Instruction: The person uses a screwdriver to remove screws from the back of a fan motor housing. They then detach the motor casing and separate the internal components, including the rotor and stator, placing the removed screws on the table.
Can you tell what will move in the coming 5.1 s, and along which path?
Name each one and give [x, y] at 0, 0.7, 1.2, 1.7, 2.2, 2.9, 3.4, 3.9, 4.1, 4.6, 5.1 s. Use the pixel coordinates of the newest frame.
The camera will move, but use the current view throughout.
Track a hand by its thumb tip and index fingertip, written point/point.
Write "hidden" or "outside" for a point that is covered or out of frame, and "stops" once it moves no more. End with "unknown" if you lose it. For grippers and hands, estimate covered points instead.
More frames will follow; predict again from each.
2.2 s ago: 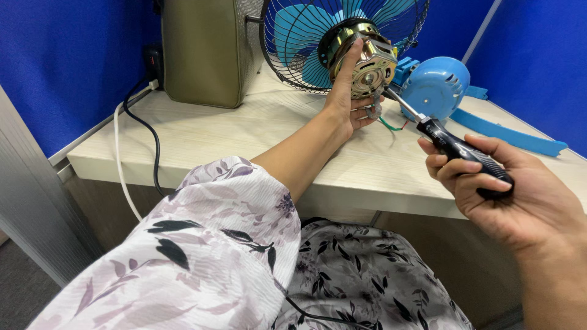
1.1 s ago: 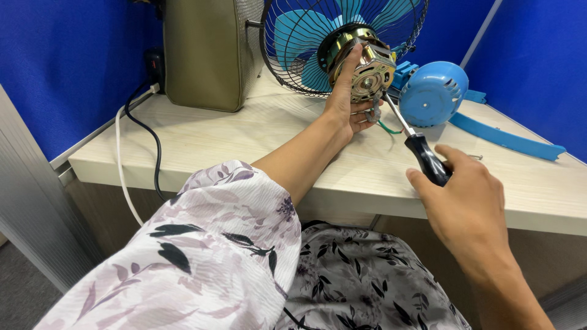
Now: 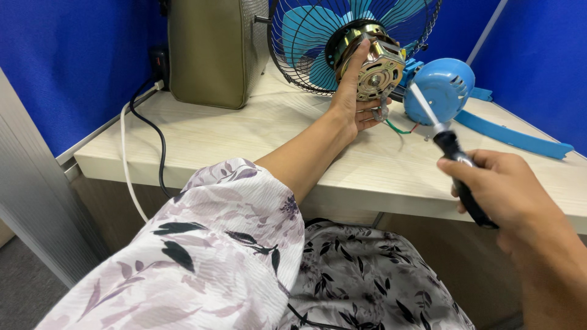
black-handled screwdriver: [449, 148] [421, 102] [431, 88] [426, 86] [438, 105] [444, 168] [423, 162] [441, 161] stops
left hand: [362, 50]/[381, 81] [362, 48]/[382, 78] [365, 47]/[390, 83] [360, 46]/[387, 75] [366, 48]/[379, 74] [369, 52]/[371, 68] [366, 52]/[367, 71] [363, 40]/[387, 60] stops
right hand: [436, 160]/[441, 174] [404, 83]/[399, 89] [401, 87]/[396, 92] [393, 82]/[392, 91] [411, 112]/[413, 117] [442, 156]/[432, 169] [423, 153]/[416, 150] [441, 155]/[440, 144] [440, 155]/[441, 145] [439, 158]/[439, 149] [440, 157]/[438, 149]

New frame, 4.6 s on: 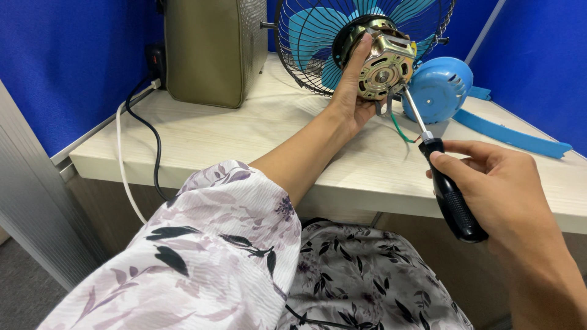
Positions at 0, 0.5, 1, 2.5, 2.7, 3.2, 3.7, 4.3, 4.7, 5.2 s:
black-handled screwdriver: [439, 165] [439, 165] [439, 165] [441, 161] [449, 157] [452, 155] [448, 157] [444, 155] [441, 162] [452, 156]
right hand: [438, 158]/[437, 149] [438, 156]/[436, 148] [439, 157]/[439, 153] [443, 137]/[416, 154] [464, 143]/[431, 154] [460, 135]/[424, 145] [457, 137]/[426, 145] [455, 136]/[419, 143] [436, 144]/[423, 157] [460, 135]/[427, 142]

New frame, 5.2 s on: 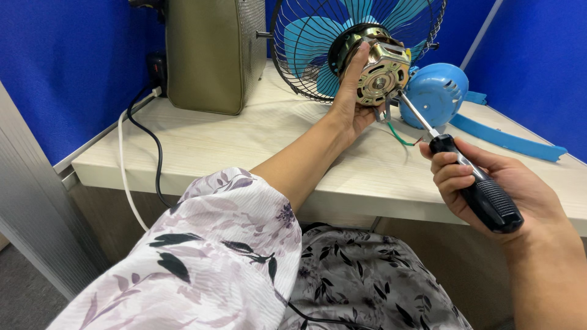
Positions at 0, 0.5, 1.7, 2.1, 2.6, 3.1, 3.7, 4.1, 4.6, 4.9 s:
black-handled screwdriver: [452, 160] [443, 167] [443, 163] [446, 163] [448, 166] [448, 166] [445, 160] [457, 154] [450, 165] [439, 166]
right hand: [460, 140]/[427, 147] [445, 144]/[424, 156] [454, 144]/[421, 150] [457, 142]/[427, 148] [448, 141]/[430, 154] [446, 141]/[425, 153] [452, 145]/[427, 142] [465, 135]/[427, 141] [434, 149]/[435, 168] [455, 137]/[415, 160]

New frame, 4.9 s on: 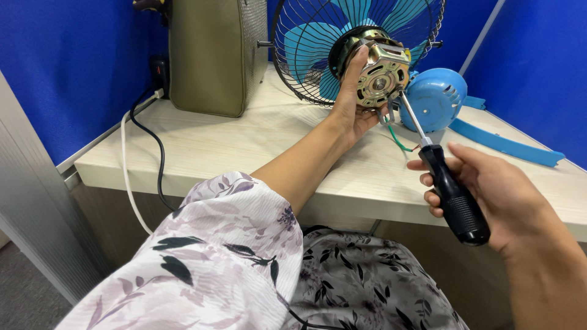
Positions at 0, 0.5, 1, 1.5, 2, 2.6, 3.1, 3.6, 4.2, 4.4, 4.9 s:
black-handled screwdriver: [438, 169] [436, 169] [440, 170] [445, 167] [440, 169] [444, 172] [435, 173] [443, 175] [442, 174] [442, 176] [457, 173]
left hand: [362, 52]/[387, 73] [364, 52]/[390, 73] [363, 50]/[391, 72] [364, 50]/[389, 76] [362, 51]/[390, 74] [365, 54]/[389, 77] [363, 52]/[387, 74] [367, 53]/[393, 79] stops
right hand: [454, 141]/[415, 163] [449, 155]/[421, 160] [431, 161]/[436, 162] [453, 150]/[426, 158] [443, 151]/[431, 160] [450, 152]/[422, 158] [427, 167]/[431, 169] [447, 143]/[410, 157] [435, 169]/[440, 169] [432, 152]/[416, 164] [462, 144]/[425, 152]

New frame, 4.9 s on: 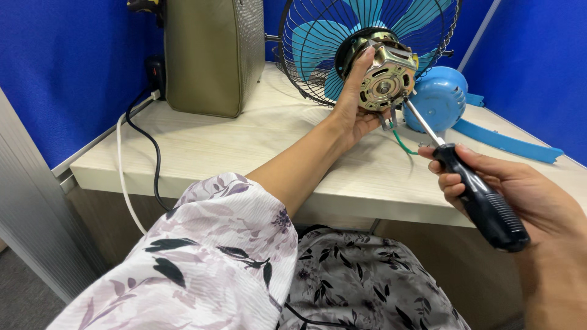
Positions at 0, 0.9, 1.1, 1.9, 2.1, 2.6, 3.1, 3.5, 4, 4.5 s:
black-handled screwdriver: [458, 172] [447, 182] [444, 182] [438, 178] [441, 176] [435, 179] [437, 179] [434, 180] [445, 179] [445, 177]
right hand: [462, 143]/[425, 151] [444, 150]/[420, 164] [448, 158]/[427, 167] [453, 157]/[420, 169] [438, 140]/[423, 153] [431, 149]/[413, 161] [448, 155]/[409, 160] [416, 161]/[421, 161] [444, 140]/[409, 156] [448, 149]/[415, 154]

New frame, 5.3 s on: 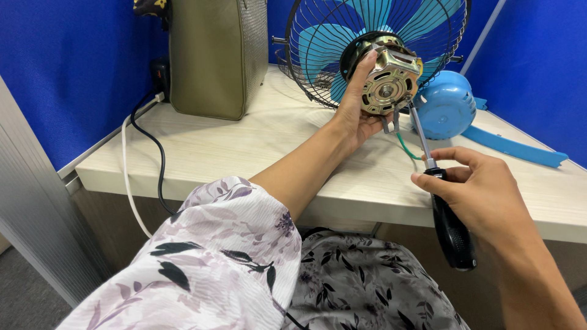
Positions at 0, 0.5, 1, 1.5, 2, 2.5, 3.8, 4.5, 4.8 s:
black-handled screwdriver: [437, 185] [440, 194] [447, 198] [491, 198] [455, 171] [477, 163] [423, 132] [526, 123] [494, 155]
blue-bladed fan with metal motor: [379, 62] [375, 63] [374, 63] [374, 62] [375, 63] [375, 62] [372, 60] stops
small metal bracket: [391, 123] [385, 124] [383, 124] [383, 123] [383, 124] [382, 123] [382, 123] [465, 114] [451, 150]
small silver screw: [409, 100] [406, 132] [404, 163] [404, 163] [407, 162] [433, 168] hidden [425, 149] [425, 149]
left hand: [369, 56]/[394, 83] [363, 57]/[390, 82] [364, 58]/[386, 79] [365, 57]/[388, 79] [363, 57]/[387, 79] [364, 57]/[385, 77] [359, 56]/[387, 73] [353, 54]/[388, 85] [353, 54]/[390, 86]
right hand: [416, 178]/[424, 160] [419, 177]/[422, 171] [427, 172]/[424, 178] [463, 168]/[465, 176] [413, 163]/[417, 159] [440, 169]/[445, 170] [384, 121]/[403, 130] [471, 120]/[480, 121] [462, 154]/[470, 157]

